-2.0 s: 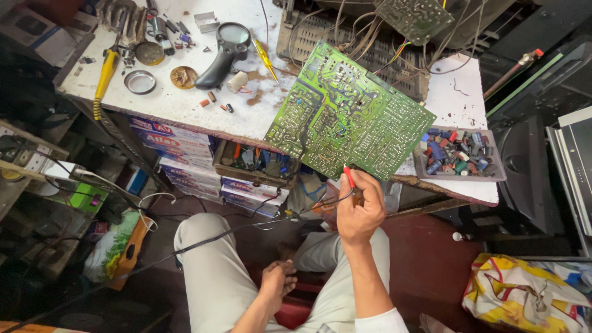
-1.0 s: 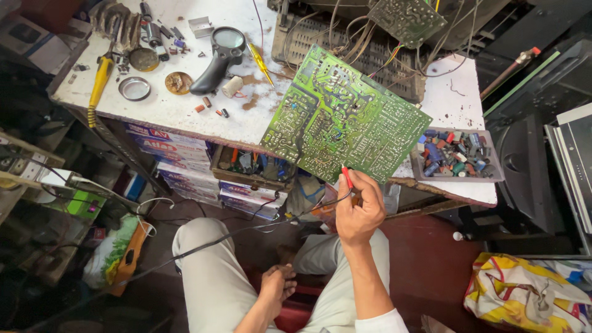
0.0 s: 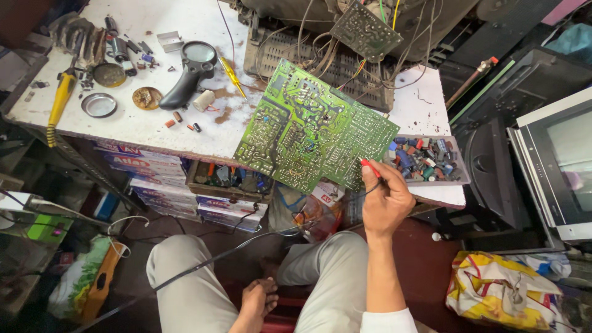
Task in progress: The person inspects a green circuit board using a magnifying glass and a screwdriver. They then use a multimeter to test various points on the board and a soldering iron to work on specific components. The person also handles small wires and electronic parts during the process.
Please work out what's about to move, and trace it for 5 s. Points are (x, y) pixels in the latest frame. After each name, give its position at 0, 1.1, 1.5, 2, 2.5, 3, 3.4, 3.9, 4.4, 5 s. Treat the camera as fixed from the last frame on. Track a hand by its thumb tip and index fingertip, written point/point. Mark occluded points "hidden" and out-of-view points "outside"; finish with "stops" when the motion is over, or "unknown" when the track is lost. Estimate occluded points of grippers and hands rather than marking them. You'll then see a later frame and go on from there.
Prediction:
black cable with red RCA plug: (371, 169) (369, 170) (367, 172) (366, 170) (373, 178) (361, 181) (358, 177) stops
right hand: (365, 168)/(371, 162) (367, 171)/(373, 165) (364, 171)/(371, 166) (363, 170)/(369, 164) (370, 178)/(377, 174) (358, 180)/(365, 174) (355, 177)/(362, 170) stops

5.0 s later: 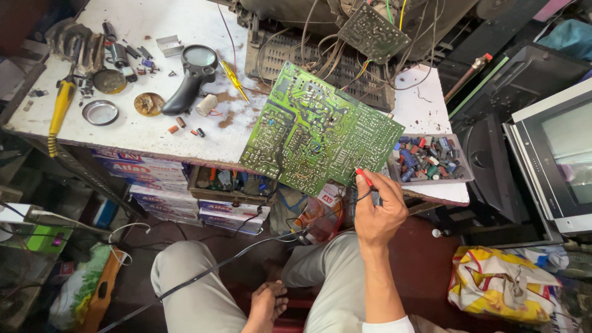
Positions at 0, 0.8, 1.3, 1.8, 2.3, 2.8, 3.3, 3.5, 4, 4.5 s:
black cable with red RCA plug: (364, 177) (364, 177) (363, 177) (361, 175) (361, 176) (361, 176) (361, 175) (362, 175) (362, 176) (384, 164)
right hand: (360, 176)/(367, 170) (360, 176)/(367, 170) (358, 176)/(364, 170) (357, 175)/(363, 169) (357, 175)/(363, 169) (356, 175)/(363, 168) (358, 175)/(364, 168) (357, 175)/(364, 168) (357, 175)/(363, 169) (380, 163)/(388, 158)

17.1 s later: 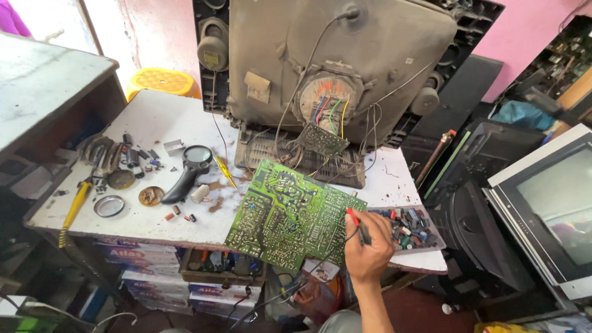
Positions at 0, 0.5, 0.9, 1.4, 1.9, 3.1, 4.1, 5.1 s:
black cable with red RCA plug: (354, 218) (321, 301) outside outside outside outside outside (273, 323)
AV cable with yellow and white plugs: hidden hidden outside outside outside outside outside (256, 330)
left hand: (269, 310)/(255, 315) outside outside outside outside outside outside outside
right hand: (349, 215)/(355, 211) (315, 298)/(322, 289) outside outside outside/(279, 321) outside/(283, 330) outside (291, 325)/(291, 319)

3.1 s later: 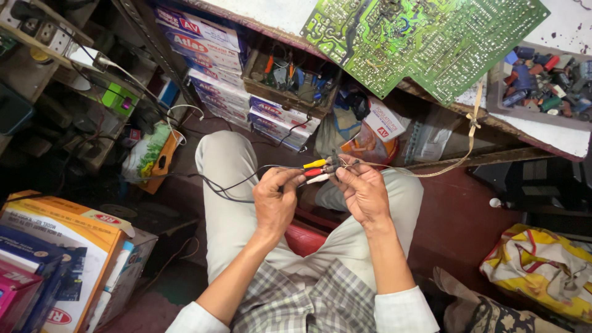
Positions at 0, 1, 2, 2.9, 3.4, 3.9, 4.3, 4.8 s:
black cable with red RCA plug: (313, 172) (308, 181) (324, 153) hidden hidden hidden hidden hidden
AV cable with yellow and white plugs: (330, 167) (312, 180) (315, 145) hidden hidden hidden hidden hidden
short yellow wire: hidden hidden hidden (272, 94) (280, 144) (287, 157) (236, 144) (185, 128)
small electronic component with leads: hidden hidden hidden hidden (300, 173) (289, 164) (281, 157) (289, 73)
left hand: (296, 177)/(300, 171) (301, 182)/(296, 184) (252, 144)/(250, 136) (239, 148)/(251, 145) (258, 121)/(270, 115) (281, 145)/(288, 141) (192, 124)/(194, 120) (151, 122)/(157, 118)
right hand: (342, 170)/(340, 157) (331, 182)/(327, 168) (341, 160)/(342, 156) (282, 92)/(279, 91) (310, 163)/(304, 158) (296, 165)/(295, 148) (302, 163)/(301, 164) (290, 74)/(300, 72)

